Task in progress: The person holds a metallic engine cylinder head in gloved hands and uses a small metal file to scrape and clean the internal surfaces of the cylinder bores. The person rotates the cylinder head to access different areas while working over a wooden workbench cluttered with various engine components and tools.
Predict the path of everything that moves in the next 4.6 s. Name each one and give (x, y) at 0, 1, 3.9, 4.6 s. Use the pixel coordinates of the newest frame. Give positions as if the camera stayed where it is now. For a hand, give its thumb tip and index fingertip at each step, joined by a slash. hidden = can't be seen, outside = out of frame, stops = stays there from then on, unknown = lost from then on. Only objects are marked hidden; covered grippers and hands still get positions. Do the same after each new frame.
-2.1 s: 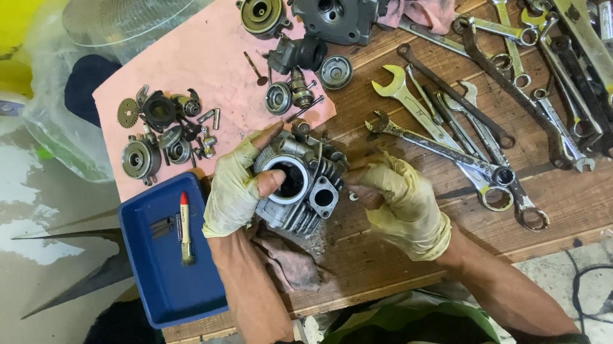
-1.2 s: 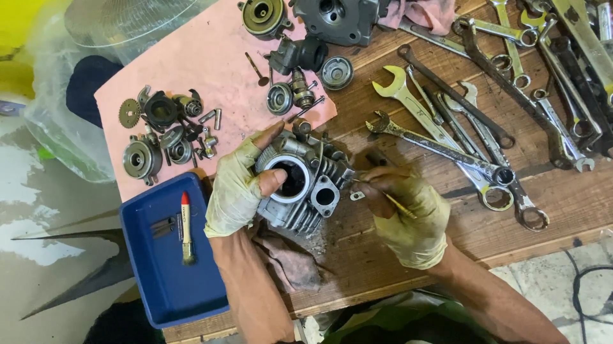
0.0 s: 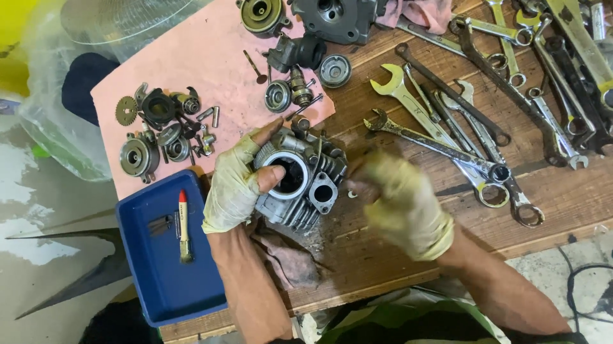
small thin metal file: hidden (417, 203) (392, 247) (395, 164)
left hand: (289, 167)/(279, 120) (285, 166)/(281, 120) (274, 165)/(272, 132) (283, 163)/(276, 118)
right hand: (358, 193)/(344, 187) (400, 208)/(407, 200) (396, 265)/(380, 234) (376, 176)/(379, 160)

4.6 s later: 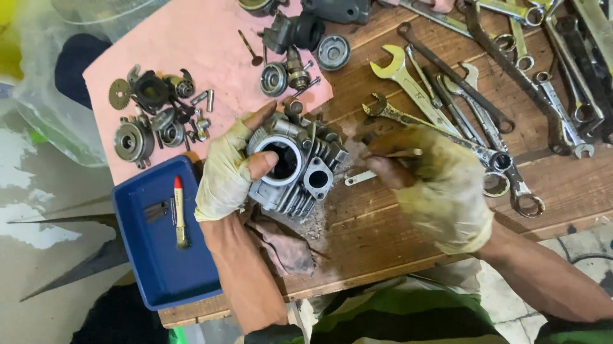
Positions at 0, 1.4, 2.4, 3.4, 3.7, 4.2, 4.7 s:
small thin metal file: (395, 155) (378, 171) (347, 157) hidden hidden hidden (350, 178)
right hand: (374, 167)/(377, 150) (359, 175)/(372, 167) (357, 157)/(343, 147) (370, 171)/(340, 148) (366, 173)/(341, 154) (369, 171)/(343, 161) (359, 176)/(340, 171)

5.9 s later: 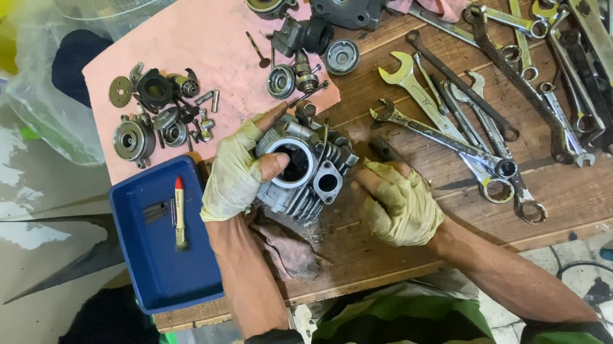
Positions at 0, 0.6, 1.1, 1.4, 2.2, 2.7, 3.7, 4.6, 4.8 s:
finned metal engine cylinder head: (304, 170) (304, 172) (304, 172) (305, 172) (304, 171) (310, 173) (302, 166) (291, 164) (299, 163)
small thin metal file: (362, 165) (383, 204) (373, 206) (375, 206) (381, 204) (386, 203) (384, 187) hidden hidden
left hand: (287, 151)/(282, 102) (287, 157)/(280, 106) (293, 156)/(284, 106) (292, 156)/(284, 108) (292, 158)/(287, 109) (296, 159)/(288, 111) (292, 153)/(282, 109) (280, 152)/(269, 109) (282, 151)/(270, 105)
right hand: (363, 188)/(360, 196) (367, 186)/(374, 185) (354, 181)/(356, 172) (356, 181)/(357, 170) (356, 179)/(360, 180) (363, 176)/(363, 174) (366, 176)/(367, 175) (341, 166)/(342, 167) (340, 170)/(348, 167)

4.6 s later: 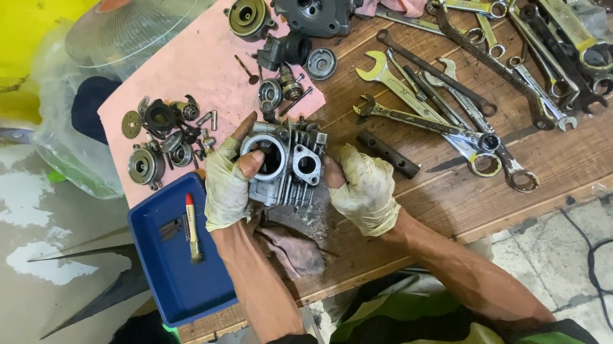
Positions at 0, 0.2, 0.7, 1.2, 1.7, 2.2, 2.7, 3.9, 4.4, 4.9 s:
finned metal engine cylinder head: (284, 163) (290, 161) (285, 162) (287, 162) (283, 162) (287, 160) (288, 163) (290, 130) (290, 152) (287, 157)
small thin metal file: hidden hidden (332, 150) hidden hidden hidden (358, 149) hidden hidden hidden
left hand: (272, 153)/(258, 116) (273, 152)/(257, 112) (270, 152)/(261, 118) (275, 158)/(257, 117) (267, 153)/(249, 116) (271, 157)/(255, 117) (277, 152)/(261, 111) (270, 126)/(257, 98) (268, 141)/(250, 109) (267, 145)/(250, 111)
right hand: (327, 159)/(329, 159) (328, 163)/(336, 160) (331, 154)/(330, 157) (327, 161)/(335, 161) (329, 151)/(330, 147) (340, 139)/(331, 139) (341, 157)/(338, 154) (377, 183)/(374, 183) (338, 198)/(338, 195) (342, 192)/(328, 186)

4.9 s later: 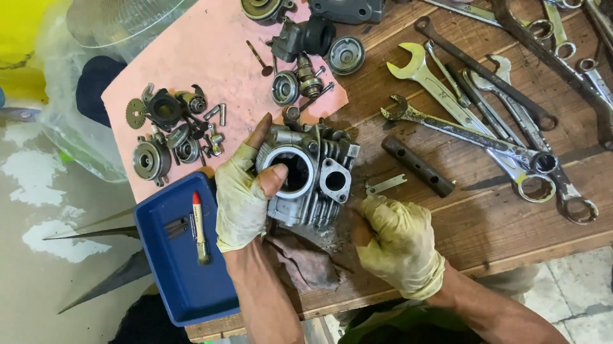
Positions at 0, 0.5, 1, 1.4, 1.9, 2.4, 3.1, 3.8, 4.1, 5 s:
finned metal engine cylinder head: (306, 175) (304, 174) (305, 175) (304, 176) (292, 176) (287, 176) (287, 176) (289, 177) (287, 176) (278, 176)
small thin metal file: hidden (351, 202) (353, 210) (350, 210) (347, 211) (343, 212) (337, 211) (337, 207) (331, 209) (321, 211)
left hand: (284, 164)/(265, 118) (294, 167)/(268, 122) (292, 165)/(269, 120) (296, 167)/(270, 121) (280, 166)/(261, 125) (263, 167)/(252, 125) (265, 168)/(253, 124) (264, 169)/(260, 131) (263, 167)/(252, 129) (260, 164)/(249, 128)
right hand: (367, 217)/(352, 210) (346, 202)/(343, 201) (348, 218)/(348, 214) (353, 217)/(353, 214) (348, 210)/(345, 208) (341, 217)/(341, 214) (333, 222)/(332, 221) (337, 213)/(333, 215) (326, 215)/(325, 216) (319, 216)/(317, 214)

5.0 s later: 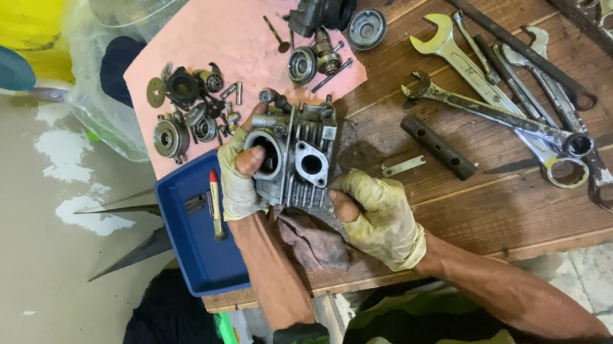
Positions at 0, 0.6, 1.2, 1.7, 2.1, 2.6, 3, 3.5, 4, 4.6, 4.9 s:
small thin metal file: (334, 189) (335, 186) (333, 187) (342, 185) (348, 186) (380, 198) (397, 177) (375, 164) (373, 161) (371, 186) (370, 185)
left hand: (275, 143)/(265, 106) (271, 144)/(264, 109) (266, 142)/(260, 108) (266, 141)/(262, 108) (274, 144)/(264, 111) (263, 150)/(262, 113) (265, 149)/(261, 112) (264, 147)/(262, 110) (270, 143)/(261, 109) (275, 147)/(264, 113) (273, 132)/(261, 108)
right hand: (333, 194)/(330, 193) (335, 192)/(333, 193) (333, 189)/(332, 191) (344, 194)/(344, 196) (345, 188)/(339, 177) (406, 229)/(349, 167) (383, 183)/(358, 177) (350, 172)/(346, 164) (342, 164)/(346, 157) (342, 178)/(345, 173) (338, 176)/(340, 178)

